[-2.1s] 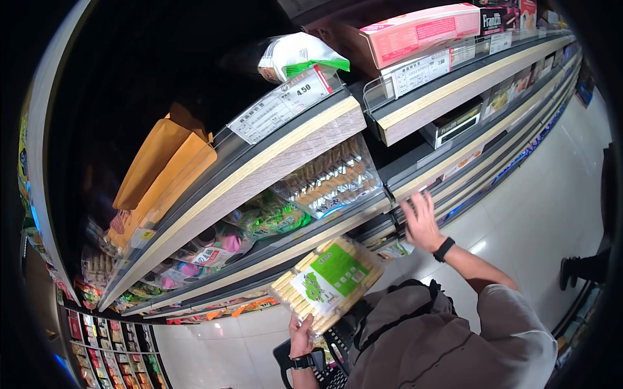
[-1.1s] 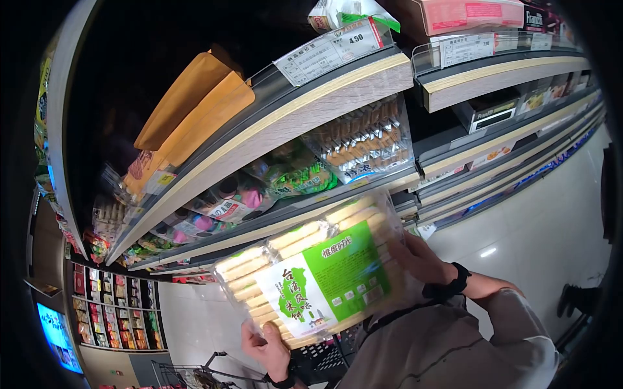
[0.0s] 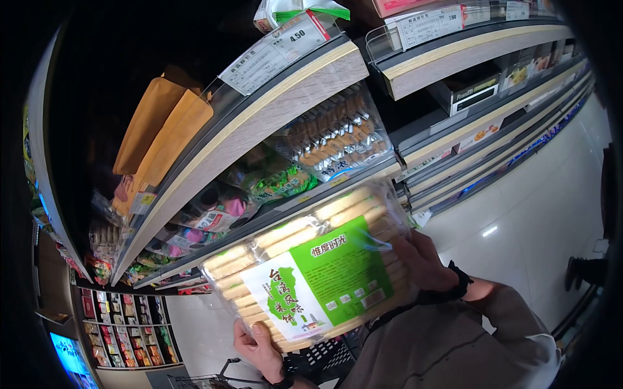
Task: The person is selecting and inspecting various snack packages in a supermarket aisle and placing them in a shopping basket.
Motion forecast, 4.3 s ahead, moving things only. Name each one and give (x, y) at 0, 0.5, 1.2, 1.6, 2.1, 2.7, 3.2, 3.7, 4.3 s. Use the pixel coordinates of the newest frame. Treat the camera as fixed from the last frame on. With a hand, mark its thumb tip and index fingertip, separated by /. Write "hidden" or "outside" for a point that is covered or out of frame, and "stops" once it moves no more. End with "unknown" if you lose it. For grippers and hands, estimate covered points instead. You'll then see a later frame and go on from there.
right hand: (397, 242)/(382, 231) (389, 245)/(374, 234) (390, 245)/(372, 237) (394, 244)/(377, 234) (393, 244)/(376, 234) (392, 246)/(376, 236) (390, 250)/(374, 240) (385, 253)/(370, 243) unknown

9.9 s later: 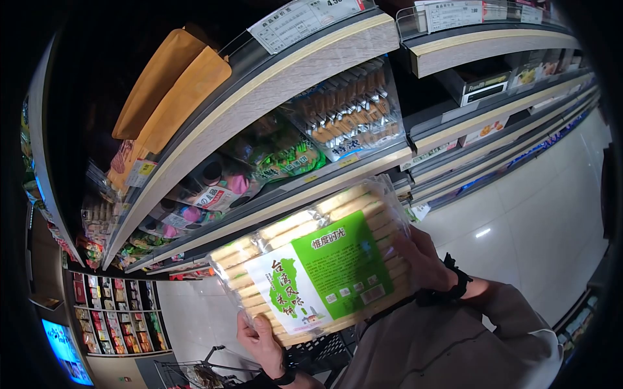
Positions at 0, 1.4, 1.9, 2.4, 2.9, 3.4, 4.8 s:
clear rice cracker package with green label: (311, 262) (290, 275) (299, 263) (318, 244) (315, 241) (319, 242) (324, 295)
left hand: (257, 319)/(248, 305) (247, 333)/(245, 324) (251, 321)/(252, 315) (261, 301)/(259, 291) (260, 300)/(262, 293) (262, 299)/(262, 295) (271, 324)/(254, 309)
right hand: (397, 238)/(380, 230) (371, 245)/(357, 236) (381, 234)/(366, 228) (402, 222)/(387, 216) (398, 216)/(382, 212) (401, 218)/(385, 214) (396, 252)/(383, 230)

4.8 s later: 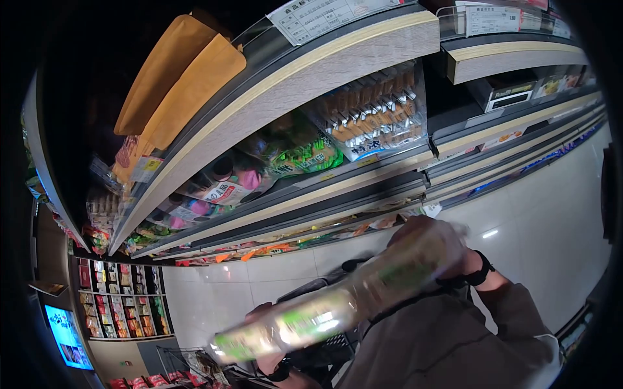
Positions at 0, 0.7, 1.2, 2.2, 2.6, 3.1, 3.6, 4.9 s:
clear rice cracker package with green label: (336, 301) (356, 299) (357, 299) (301, 288) (311, 275) (279, 288) (273, 293) (297, 281)
left hand: (279, 325)/(262, 310) (294, 308)/(289, 301) (301, 313)/(294, 302) (238, 329)/(245, 306) (232, 302)/(245, 284) (201, 319)/(210, 298) (191, 297)/(200, 276) (281, 317)/(278, 302)
right hand: (413, 263)/(401, 239) (420, 261)/(402, 241) (409, 266)/(404, 248) (365, 274)/(362, 257) (385, 281)/(376, 274) (402, 257)/(377, 235) (388, 306)/(383, 293) (387, 293)/(376, 283)

